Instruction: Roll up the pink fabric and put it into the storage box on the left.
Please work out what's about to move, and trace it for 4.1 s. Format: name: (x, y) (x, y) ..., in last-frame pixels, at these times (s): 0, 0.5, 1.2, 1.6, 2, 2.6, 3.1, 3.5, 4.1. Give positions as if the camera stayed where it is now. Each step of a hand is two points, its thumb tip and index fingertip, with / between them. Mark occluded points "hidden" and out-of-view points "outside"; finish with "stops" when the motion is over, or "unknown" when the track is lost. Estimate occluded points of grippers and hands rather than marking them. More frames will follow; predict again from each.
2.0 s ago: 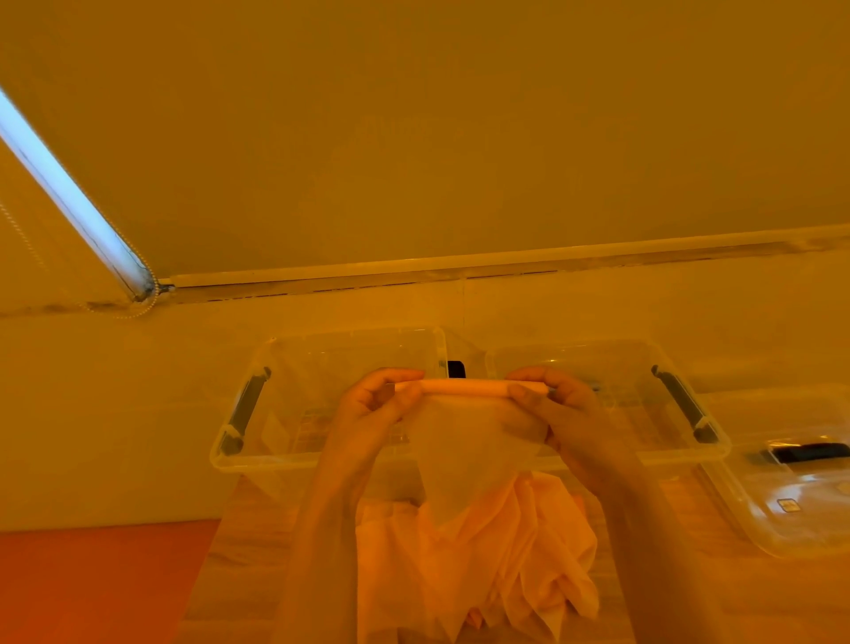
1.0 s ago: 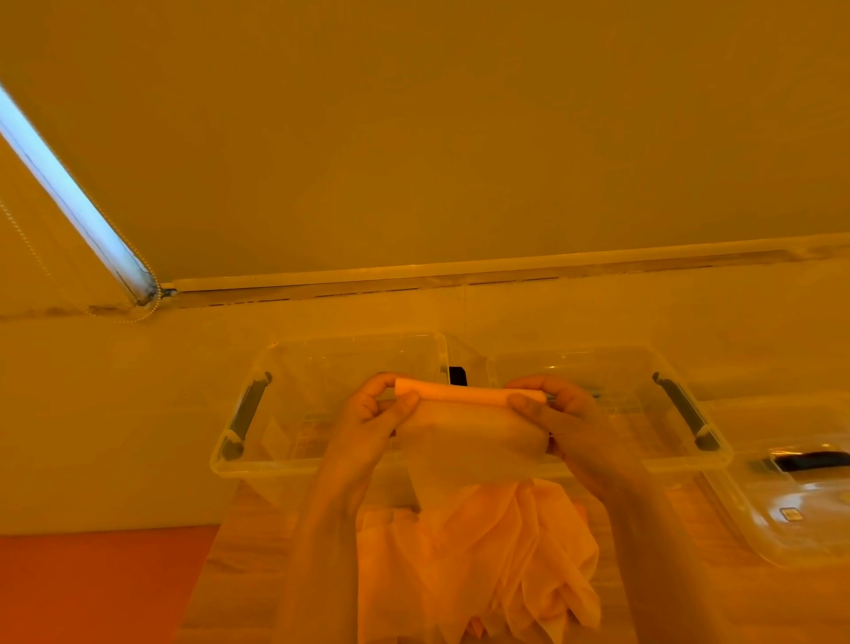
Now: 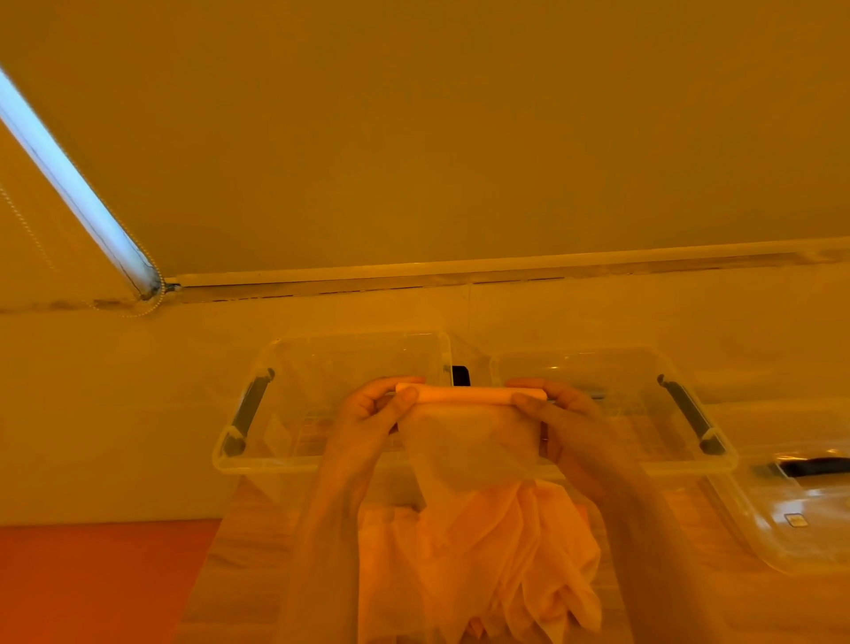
pink fabric strip: (470, 402) (475, 404) (469, 400) (469, 400) (523, 400) (561, 383) (587, 399) (582, 385) (587, 390)
left hand: (413, 389)/(423, 378) (417, 393)/(430, 384) (404, 380)/(421, 379) (408, 371)/(427, 369) (458, 374)/(474, 367) (503, 371)/(506, 364) (525, 377)/(528, 380) (530, 376)/(528, 367) (531, 385)/(528, 367)
right hand: (514, 393)/(502, 381) (517, 399)/(502, 386) (506, 403)/(496, 391) (515, 394)/(502, 389) (580, 405)/(564, 385) (617, 380)/(599, 374) (634, 378)/(619, 375) (637, 382)/(617, 371) (634, 384)/(619, 368)

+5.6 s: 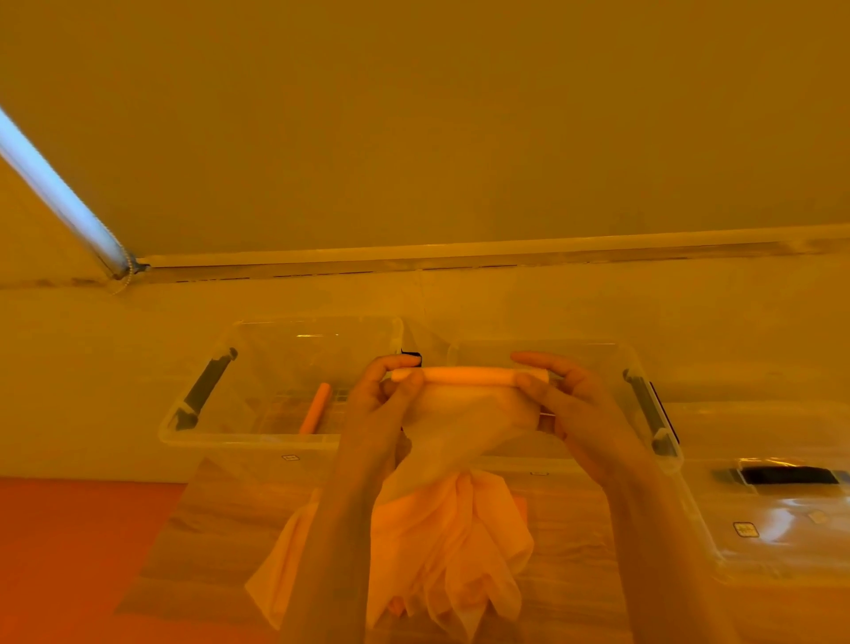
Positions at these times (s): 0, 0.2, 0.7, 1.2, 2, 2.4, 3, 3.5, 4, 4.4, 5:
left hand: (416, 369)/(421, 361) (413, 377)/(416, 358) (410, 379)/(413, 361) (401, 366)/(409, 354) (395, 359)/(406, 353) (416, 371)/(423, 357) (420, 368)/(426, 349) (418, 370)/(425, 357) (414, 372)/(425, 358) (398, 365)/(416, 373) (408, 371)/(418, 356)
right hand: (521, 379)/(509, 357) (514, 379)/(504, 363) (513, 384)/(502, 369) (513, 380)/(499, 362) (501, 385)/(491, 363) (517, 384)/(506, 365) (527, 386)/(508, 354) (522, 376)/(510, 368) (521, 386)/(507, 370) (518, 383)/(503, 373) (518, 394)/(503, 369)

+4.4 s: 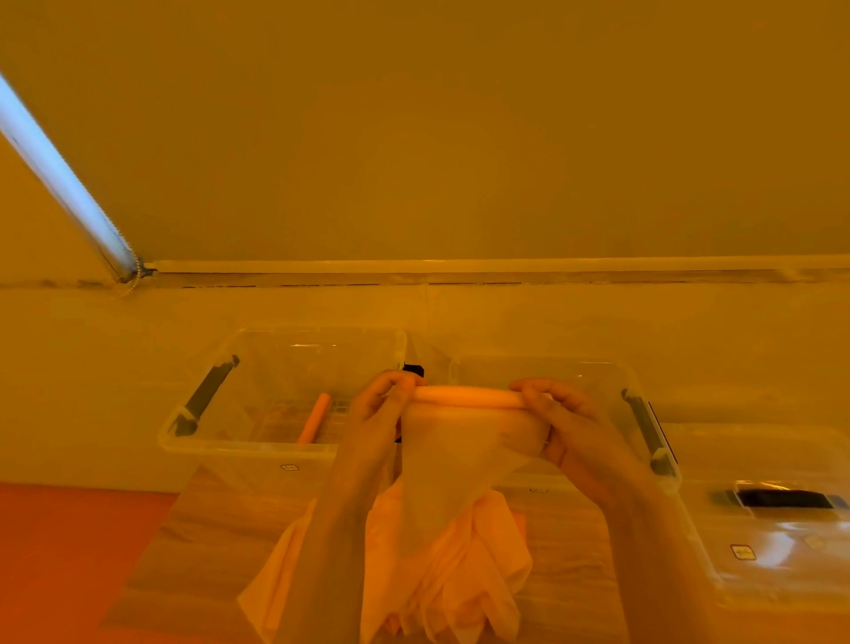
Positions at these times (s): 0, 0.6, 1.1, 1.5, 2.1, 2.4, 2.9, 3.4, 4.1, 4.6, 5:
left hand: (409, 376)/(426, 384) (418, 383)/(428, 368) (418, 381)/(428, 365) (416, 391)/(429, 371) (419, 378)/(431, 365) (414, 372)/(430, 373) (419, 380)/(431, 370) (414, 375)/(430, 382) (415, 383)/(426, 370) (413, 381)/(425, 362) (420, 389)/(434, 375)

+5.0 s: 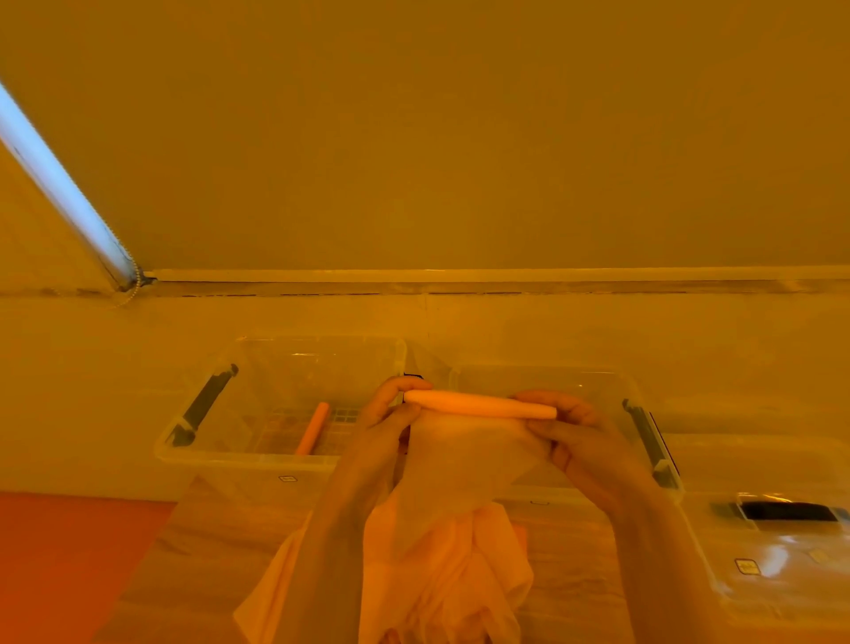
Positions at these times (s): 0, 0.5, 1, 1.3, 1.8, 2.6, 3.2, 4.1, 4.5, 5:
left hand: (420, 402)/(434, 388) (417, 396)/(429, 379) (418, 396)/(432, 380) (413, 388)/(432, 388) (406, 389)/(417, 378) (406, 403)/(418, 390) (415, 407)/(430, 393) (412, 392)/(426, 393) (421, 398)/(432, 389) (420, 397)/(432, 397)
right hand: (527, 427)/(517, 400) (524, 419)/(516, 396) (526, 425)/(517, 402) (520, 414)/(510, 403) (518, 419)/(502, 411) (512, 419)/(503, 404) (521, 418)/(511, 395) (515, 421)/(504, 401) (528, 398)/(510, 393) (518, 419)/(509, 400)

